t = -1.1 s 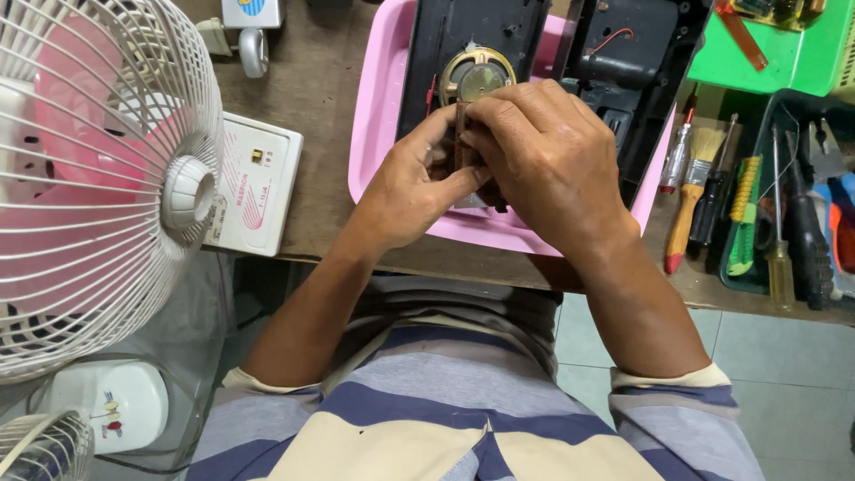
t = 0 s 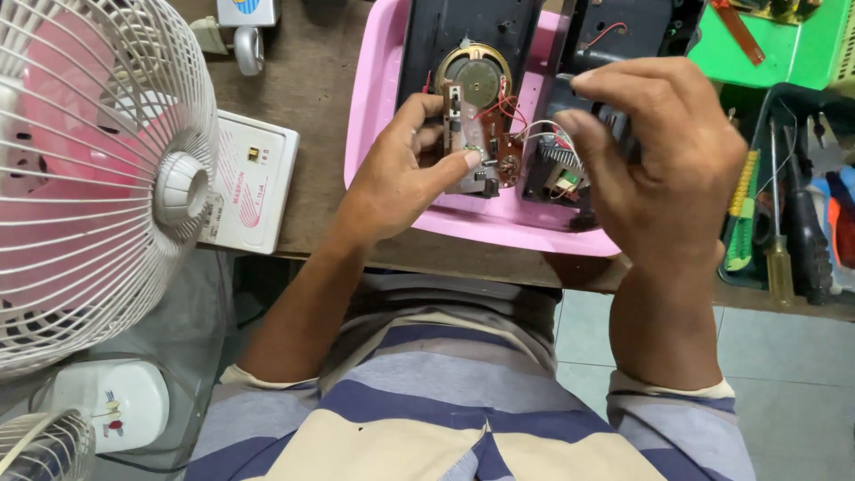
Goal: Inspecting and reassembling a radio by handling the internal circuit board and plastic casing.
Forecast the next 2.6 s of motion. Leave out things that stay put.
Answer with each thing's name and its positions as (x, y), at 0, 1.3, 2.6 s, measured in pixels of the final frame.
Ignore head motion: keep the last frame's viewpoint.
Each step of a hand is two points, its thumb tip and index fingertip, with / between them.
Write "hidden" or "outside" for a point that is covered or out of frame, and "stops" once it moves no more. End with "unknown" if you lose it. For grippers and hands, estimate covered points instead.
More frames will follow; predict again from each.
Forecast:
left hand: (476, 155)/(464, 114) (470, 167)/(451, 130) (469, 153)/(460, 110)
right hand: (559, 105)/(586, 83) (625, 196)/(630, 196) (512, 237)/(519, 232)

